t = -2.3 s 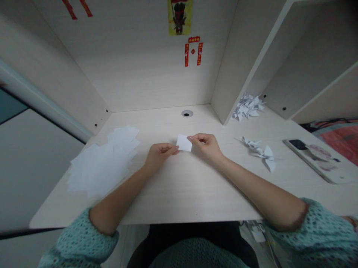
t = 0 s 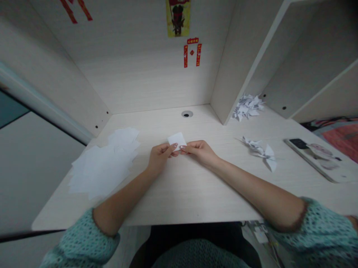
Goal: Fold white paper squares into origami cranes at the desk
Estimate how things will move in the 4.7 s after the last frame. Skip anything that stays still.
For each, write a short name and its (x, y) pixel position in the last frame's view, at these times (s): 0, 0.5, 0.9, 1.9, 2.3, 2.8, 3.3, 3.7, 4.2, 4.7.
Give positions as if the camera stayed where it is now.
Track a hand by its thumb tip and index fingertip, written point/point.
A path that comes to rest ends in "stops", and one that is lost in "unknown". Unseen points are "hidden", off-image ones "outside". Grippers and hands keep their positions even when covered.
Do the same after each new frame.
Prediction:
small folded white paper square: (177, 141) (181, 147) (181, 149) (184, 152) (181, 149) (182, 152) (175, 155) (179, 141) stops
left hand: (177, 145)/(178, 152) (179, 150)/(176, 155) (177, 147)/(177, 152) (180, 149)/(177, 156) (177, 147)/(174, 154) (177, 147)/(176, 154) (176, 146)/(176, 152) (179, 148)/(174, 136) (176, 147)/(177, 140) (178, 149)/(178, 143)
right hand: (181, 148)/(181, 152) (184, 146)/(181, 141) (182, 148)/(181, 149) (185, 145)/(182, 146) (186, 141)/(181, 146) (183, 145)/(184, 150) (180, 153)/(181, 153) (185, 145)/(187, 142) (183, 151)/(180, 140) (183, 149)/(179, 141)

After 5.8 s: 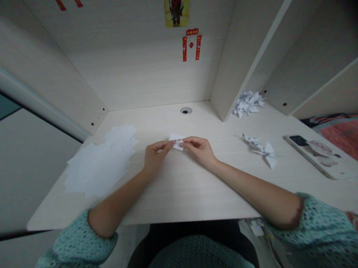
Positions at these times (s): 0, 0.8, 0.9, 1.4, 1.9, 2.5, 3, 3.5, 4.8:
left hand: (174, 144)/(176, 143) (176, 146)/(174, 138) (177, 146)/(173, 136) (177, 146)/(174, 135) (176, 146)/(174, 136) (174, 145)/(172, 135) (176, 145)/(173, 135) (177, 146)/(176, 139) (177, 147)/(176, 140)

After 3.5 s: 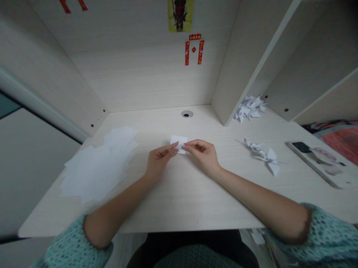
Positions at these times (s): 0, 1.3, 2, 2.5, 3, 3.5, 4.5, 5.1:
left hand: (179, 151)/(177, 143) (179, 151)/(177, 144) (171, 144)/(175, 145) (177, 149)/(177, 154) (180, 152)/(180, 157) (178, 152)/(179, 157) (178, 150)/(178, 150) (174, 149)/(174, 139)
right hand: (184, 148)/(185, 146) (184, 147)/(188, 146) (188, 143)/(199, 144) (187, 144)/(197, 144) (186, 145)/(194, 145) (183, 150)/(191, 141) (185, 147)/(183, 138) (186, 147)/(180, 145)

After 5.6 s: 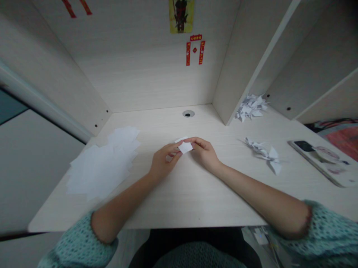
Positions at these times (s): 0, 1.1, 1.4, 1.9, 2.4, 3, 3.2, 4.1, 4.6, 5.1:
small folded white paper square: (184, 145) (185, 145) (185, 145) (181, 147) (180, 144) (177, 143) (177, 144) (179, 144) stops
left hand: (180, 154)/(182, 142) (180, 154)/(183, 142) (181, 154)/(183, 142) (177, 150)/(178, 142) (177, 150)/(178, 145) stops
right hand: (191, 144)/(184, 142) (192, 144)/(184, 143) (192, 144)/(185, 143) (189, 145)/(182, 145) (184, 152)/(182, 146) (184, 150)/(184, 147) (184, 148)/(184, 148) (182, 151)/(180, 149) (184, 148)/(183, 149) (184, 148)/(184, 148)

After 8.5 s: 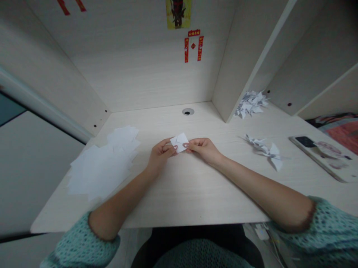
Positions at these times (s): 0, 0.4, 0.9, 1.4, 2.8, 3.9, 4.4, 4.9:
right hand: (184, 145)/(186, 150) (183, 151)/(182, 149) (183, 149)/(182, 151) (185, 147)/(185, 147) (186, 142)/(183, 143) stops

